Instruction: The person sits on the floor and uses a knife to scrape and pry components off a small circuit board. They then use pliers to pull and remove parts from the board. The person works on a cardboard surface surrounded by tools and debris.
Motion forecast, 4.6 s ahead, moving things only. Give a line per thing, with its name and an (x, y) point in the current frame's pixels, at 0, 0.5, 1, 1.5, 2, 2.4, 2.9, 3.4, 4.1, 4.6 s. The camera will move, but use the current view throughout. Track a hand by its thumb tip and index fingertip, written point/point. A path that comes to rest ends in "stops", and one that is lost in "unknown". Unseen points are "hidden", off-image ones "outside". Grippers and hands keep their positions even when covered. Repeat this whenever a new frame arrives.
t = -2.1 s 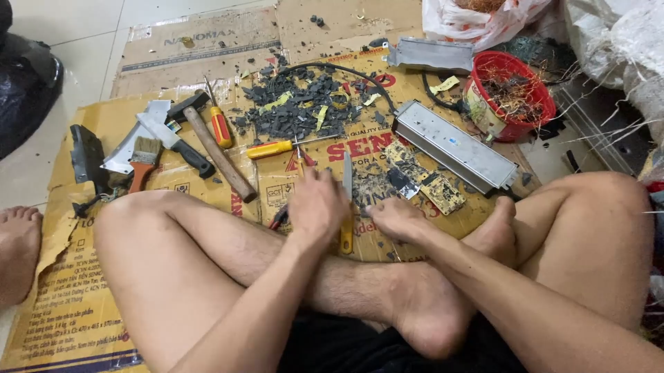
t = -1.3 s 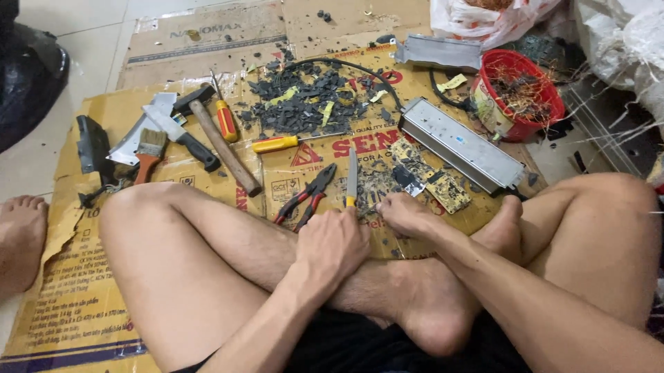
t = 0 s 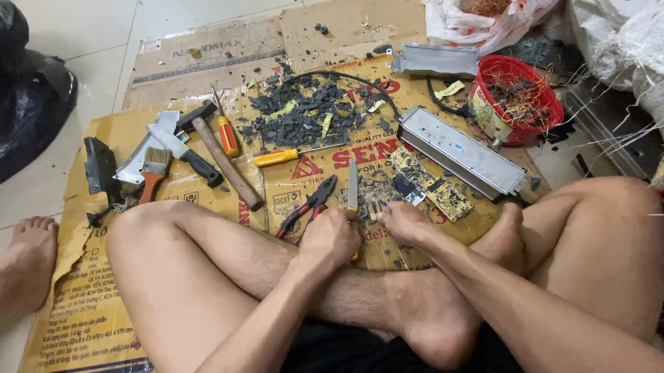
left hand: (354, 224)/(360, 226) (358, 229)/(366, 226) (358, 227)/(365, 228) (357, 225)/(357, 234) (359, 231)/(360, 228) (352, 221)/(356, 223) (356, 225)/(356, 229) (359, 229)/(364, 224) (375, 214)/(367, 217) (365, 220)/(368, 217)

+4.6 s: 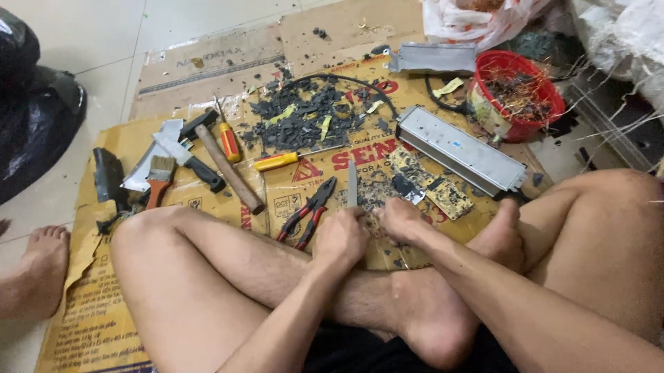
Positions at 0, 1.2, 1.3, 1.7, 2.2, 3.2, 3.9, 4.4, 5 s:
small yellow-handled screwdriver: hidden hidden hidden hidden hidden (382, 230) (391, 224) (388, 222) (396, 223)
small copper-wound component: (377, 212) (381, 213) (380, 214) (380, 212) (379, 209) (397, 230) (425, 215) (417, 217) (415, 218)
left hand: (363, 225)/(367, 222) (364, 222)/(370, 223) (364, 223)/(370, 225) (362, 227)/(368, 225) (362, 220)/(369, 215) (381, 240)/(379, 230) (382, 234)/(385, 222) (381, 237)/(391, 232) (381, 238)/(394, 239)
right hand: (375, 215)/(387, 234) (384, 212)/(394, 231) (376, 222)/(392, 232) (381, 213)/(395, 234) (378, 213)/(393, 234) (439, 243)/(441, 225) (432, 216)/(435, 226) (419, 221)/(426, 232) (419, 223)/(429, 234)

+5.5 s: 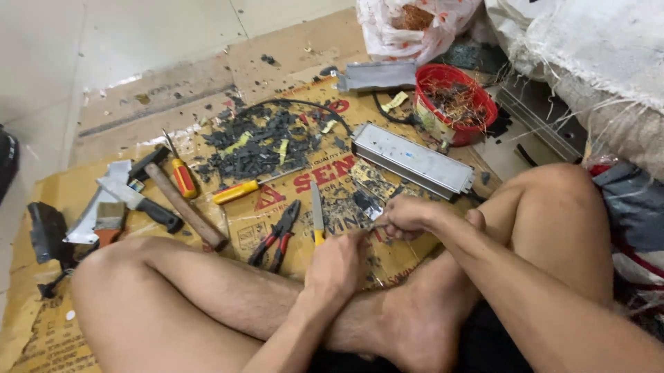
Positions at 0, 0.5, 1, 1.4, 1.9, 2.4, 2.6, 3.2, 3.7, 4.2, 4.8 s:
small yellow-handled screwdriver: (366, 230) (362, 232) (356, 232) (350, 230) (356, 232) (342, 223) (351, 226) (338, 224) stops
small copper-wound component: (381, 224) (376, 228) (373, 228) (373, 227) (376, 228) (375, 229) (373, 226) (369, 228) (368, 229) (363, 228) (360, 220)
left hand: (358, 245)/(366, 245) (354, 244)/(364, 242) (347, 246)/(359, 247) (345, 244)/(353, 242) (347, 240)/(359, 237) (340, 231)/(347, 230) (349, 242)/(357, 237) (338, 234)/(344, 230) (336, 239)/(345, 235) (335, 232)/(343, 225) (338, 243)/(346, 233)
right hand: (387, 224)/(388, 232) (386, 231)/(382, 229) (382, 231)/(380, 236) (384, 232)/(380, 240) (385, 232)/(384, 241) (384, 233)/(383, 242) (381, 233)/(380, 242) (370, 231)/(372, 235) (368, 233)/(372, 244) (366, 232)/(373, 243) (368, 229)/(364, 223)

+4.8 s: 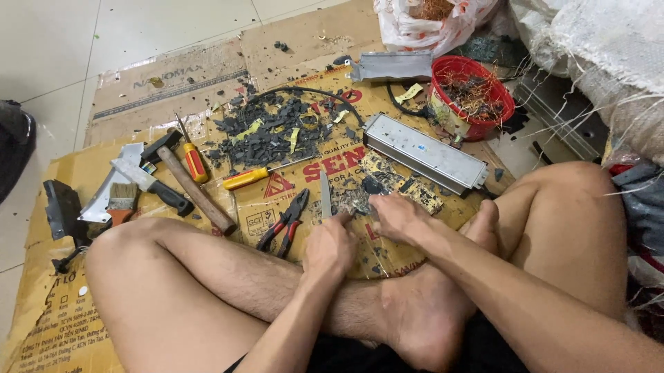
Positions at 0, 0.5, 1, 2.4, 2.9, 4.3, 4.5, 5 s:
small yellow-handled screwdriver: (352, 213) (361, 216) (360, 215) (352, 202) (324, 203) (344, 206) (344, 206) (338, 204)
small copper-wound component: (372, 212) (373, 220) (373, 222) (372, 223) (379, 201) (452, 98) hidden hidden
long green and yellow circuit board: (402, 182) (402, 182) (402, 182) (402, 182) (402, 182) (402, 182) (402, 182) (388, 177)
left hand: (351, 232)/(359, 223) (354, 226)/(363, 221) (355, 228)/(364, 225) (355, 219)/(362, 216) (328, 211)/(324, 202) (342, 217)/(342, 215) stops
right hand: (381, 222)/(376, 215) (375, 226)/(382, 230) (376, 228)/(381, 231) (391, 222)/(402, 224) (376, 208)/(380, 209) (442, 103)/(445, 105) (479, 88)/(486, 94) (388, 193)/(396, 173)

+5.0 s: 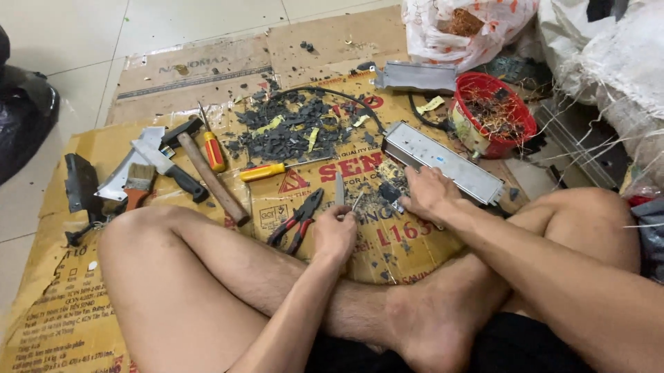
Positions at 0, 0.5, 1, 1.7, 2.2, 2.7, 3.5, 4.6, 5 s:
small yellow-handled screwdriver: (353, 207) (352, 210) (351, 211) (369, 200) (366, 207) (367, 208) (366, 206) (362, 206) (380, 227)
long green and yellow circuit board: (409, 184) (416, 177) (414, 180) (427, 183) stops
small black and silver metal piece: (392, 196) (392, 196) (390, 181) (358, 215) (370, 220) (371, 222) (371, 222) (370, 226) (393, 205)
left hand: (355, 218)/(355, 215) (354, 220)/(354, 218) (352, 220)/(353, 218) (365, 209)/(358, 212) (382, 227)/(374, 220) (374, 220)/(376, 224) (369, 218)/(367, 216) (369, 223)/(365, 220) (380, 238)/(379, 226)
right hand: (402, 200)/(412, 181) (415, 180)/(411, 178) (407, 196)/(402, 192) (368, 221)/(365, 225) (368, 206)/(368, 218) (369, 215)/(368, 219) (372, 209)/(373, 215) (370, 216)/(369, 229) (386, 197)/(390, 211)

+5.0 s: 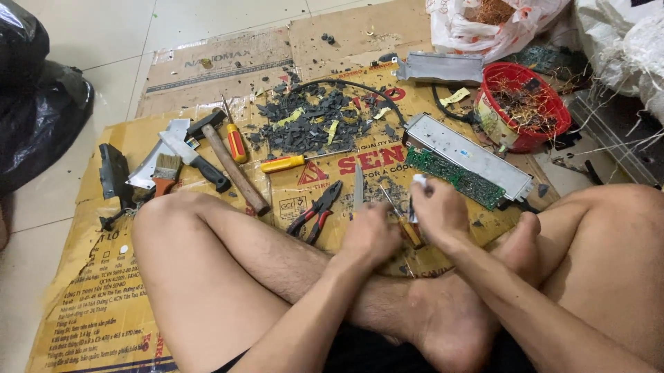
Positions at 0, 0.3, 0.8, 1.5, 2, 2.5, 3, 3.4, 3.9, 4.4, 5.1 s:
small yellow-handled screwdriver: (403, 220) (384, 212) (368, 215) (376, 222) (381, 226) (383, 229) (381, 220) (379, 213) stops
small black and silver metal piece: (418, 197) (417, 190) (399, 197) (393, 213) (391, 216) (392, 217) (397, 219) (397, 216) (400, 218) (404, 217) (398, 206)
left hand: (403, 231)/(401, 219) (401, 232)/(393, 227) (383, 224)/(377, 220) (378, 233)/(380, 233) (380, 237)/(382, 234) (377, 239)/(381, 237) (378, 247)/(380, 244) (381, 235)/(387, 234) (364, 225)/(378, 224) (381, 231)/(386, 229) (371, 224)/(377, 220)
right hand: (410, 190)/(413, 204) (404, 193)/(414, 197) (397, 205)/(401, 198) (399, 224)/(402, 206) (401, 226)/(401, 216) (399, 231)/(406, 221) (414, 219)/(411, 221) (415, 213)/(414, 218) (408, 215)/(409, 218) (409, 214)/(408, 218) (406, 211)/(399, 211)

